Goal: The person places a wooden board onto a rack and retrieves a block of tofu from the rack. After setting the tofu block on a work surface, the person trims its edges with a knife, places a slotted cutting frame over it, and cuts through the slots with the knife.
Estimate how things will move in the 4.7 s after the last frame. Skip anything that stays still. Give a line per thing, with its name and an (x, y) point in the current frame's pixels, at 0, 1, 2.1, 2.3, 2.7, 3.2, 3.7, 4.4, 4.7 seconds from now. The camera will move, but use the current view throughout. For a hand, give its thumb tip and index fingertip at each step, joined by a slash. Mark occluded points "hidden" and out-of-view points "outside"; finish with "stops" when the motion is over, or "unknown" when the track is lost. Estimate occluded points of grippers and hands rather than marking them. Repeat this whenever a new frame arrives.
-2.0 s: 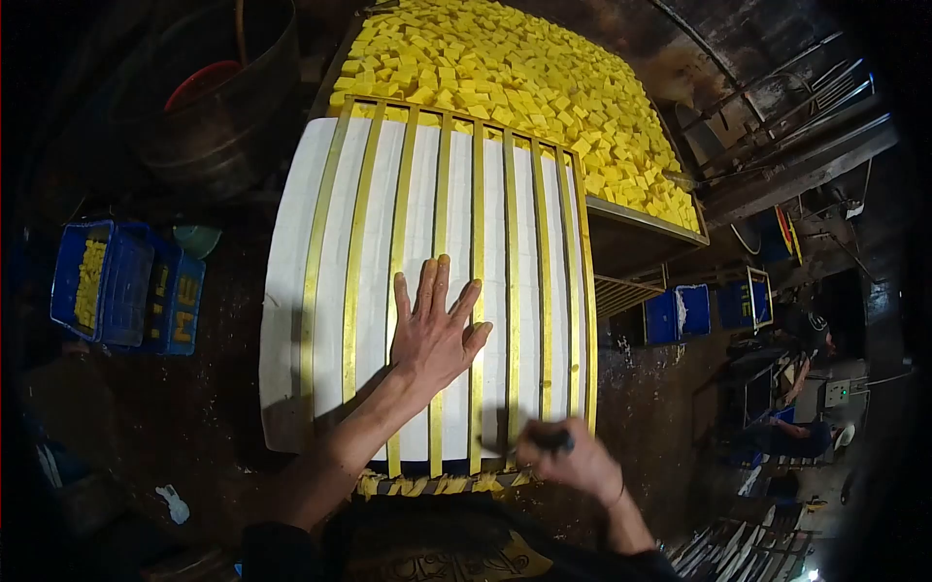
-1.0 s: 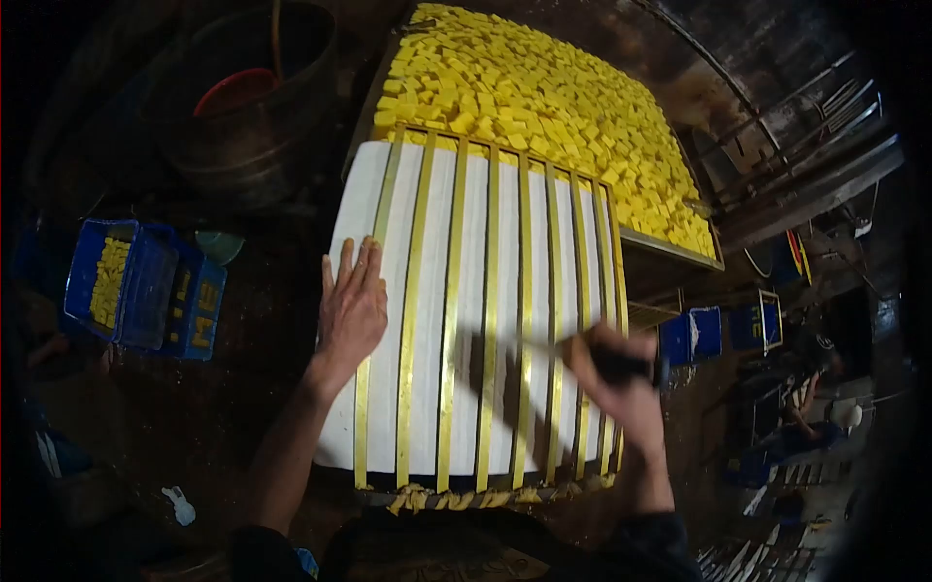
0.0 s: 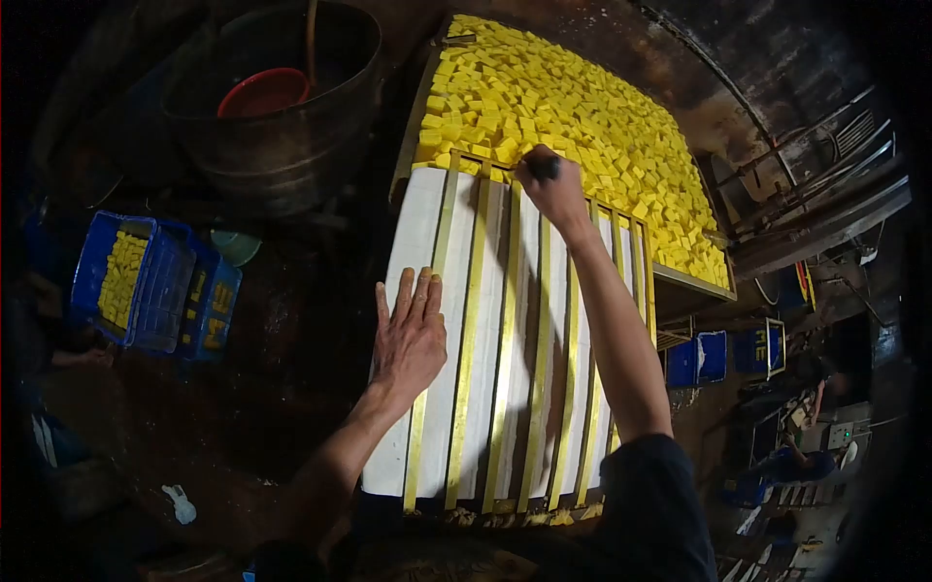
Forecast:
black-handled knife: (536, 167) (497, 175) (422, 418) (413, 541) (593, 234) (679, 134) (384, 551) hidden hidden
yellow slotted cutting frame: (536, 335) (536, 335) (536, 335) (536, 335) (531, 343) (552, 282) (309, 485) (409, 489) (409, 489)
yellow slotted cutting frame: hidden hidden hidden hidden hidden hidden (494, 569) (549, 438) (562, 447)
left hand: (437, 317)/(432, 276) (433, 317)/(429, 277) (424, 433)/(363, 372) (388, 537)/(327, 466) (418, 537)/(404, 506) (476, 539)/(478, 526) (324, 565)/(313, 554) outside outside
right hand: (519, 164)/(528, 164) (480, 181)/(487, 178) (407, 415)/(419, 414) (401, 539)/(408, 535) (591, 249)/(592, 241) (679, 132)/(671, 128) (383, 561)/(385, 538) (528, 449)/(538, 447) (560, 440)/(567, 439)

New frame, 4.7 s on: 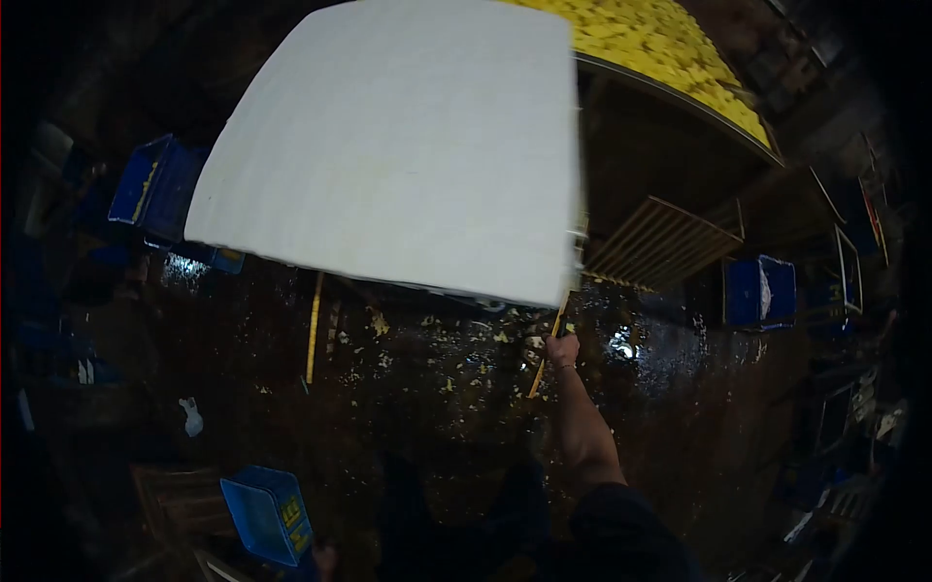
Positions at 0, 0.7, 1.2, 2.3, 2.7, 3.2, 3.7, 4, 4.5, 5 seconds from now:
black-handled knife: hidden hidden (630, 8) (549, 8) stops
yellow slotted cutting frame: (550, 346) (754, 36) (450, 3) (405, 60) (405, 66) (406, 75) (397, 103) (398, 107) (400, 106) (406, 117)
left hand: (327, 536)/(324, 524) (647, 353)/(626, 336) (344, 155)/(352, 164) (379, 223)/(355, 241) (377, 211)/(351, 231) (553, 284)/(556, 305) (570, 267)/(559, 275) stops

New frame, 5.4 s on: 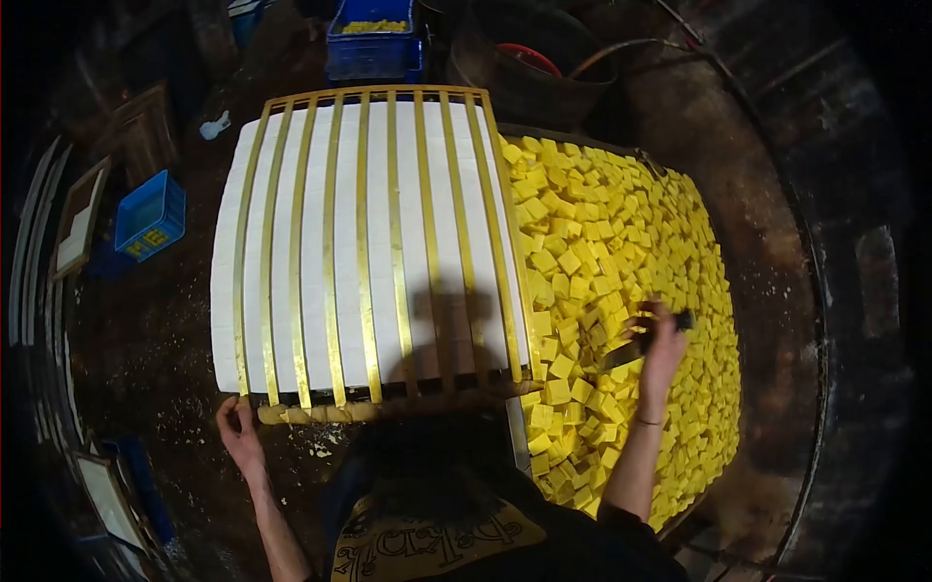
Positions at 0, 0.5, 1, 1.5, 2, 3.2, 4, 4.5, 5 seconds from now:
black-handled knife: (644, 342) (511, 402) (478, 75) (527, 322) (466, 90) (427, 199) (390, 221) (338, 80) (342, 342)
left hand: (239, 399)/(233, 395) (435, 400)/(436, 387) (390, 266)/(378, 213) (391, 272)/(375, 219) (390, 264)/(371, 208) (386, 266)/(364, 217) (244, 208)/(240, 179) stops
right hand: (667, 302)/(646, 300) (507, 385)/(492, 376) (468, 67)/(472, 68) (511, 320)/(521, 321) (454, 83)/(460, 82) (411, 201)/(426, 212) (374, 221)/(387, 232) (330, 80)/(342, 78) (336, 335)/(340, 333)

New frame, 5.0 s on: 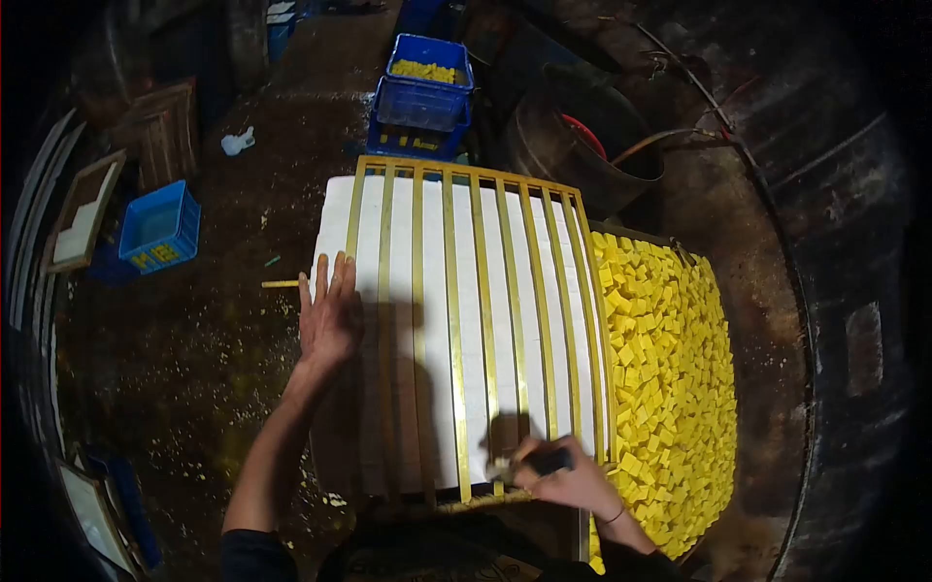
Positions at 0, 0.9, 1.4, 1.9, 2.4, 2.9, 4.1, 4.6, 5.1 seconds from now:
black-handled knife: (527, 466) (486, 471) (412, 162) (414, 357) (383, 312) (345, 160) (419, 535) hidden hidden
yellow slotted cutting frame: (478, 323) (478, 323) (478, 323) (478, 323) (478, 323) (478, 323) (478, 323) (466, 351) (496, 366)
left hand: (351, 295)/(347, 255) (351, 294)/(346, 258) (349, 295)/(343, 259) (351, 296)/(344, 259) (350, 295)/(342, 259) (349, 296)/(339, 259) (370, 463)/(356, 411) (407, 264)/(411, 236) (425, 155)/(428, 156)
right hand: (520, 460)/(521, 457) (484, 421)/(484, 422) (399, 162)/(416, 159) (395, 357)/(407, 356) (370, 319)/(377, 321) (327, 163)/(344, 161) (410, 525)/(416, 520) (424, 518)/(424, 506) (435, 563)/(437, 549)

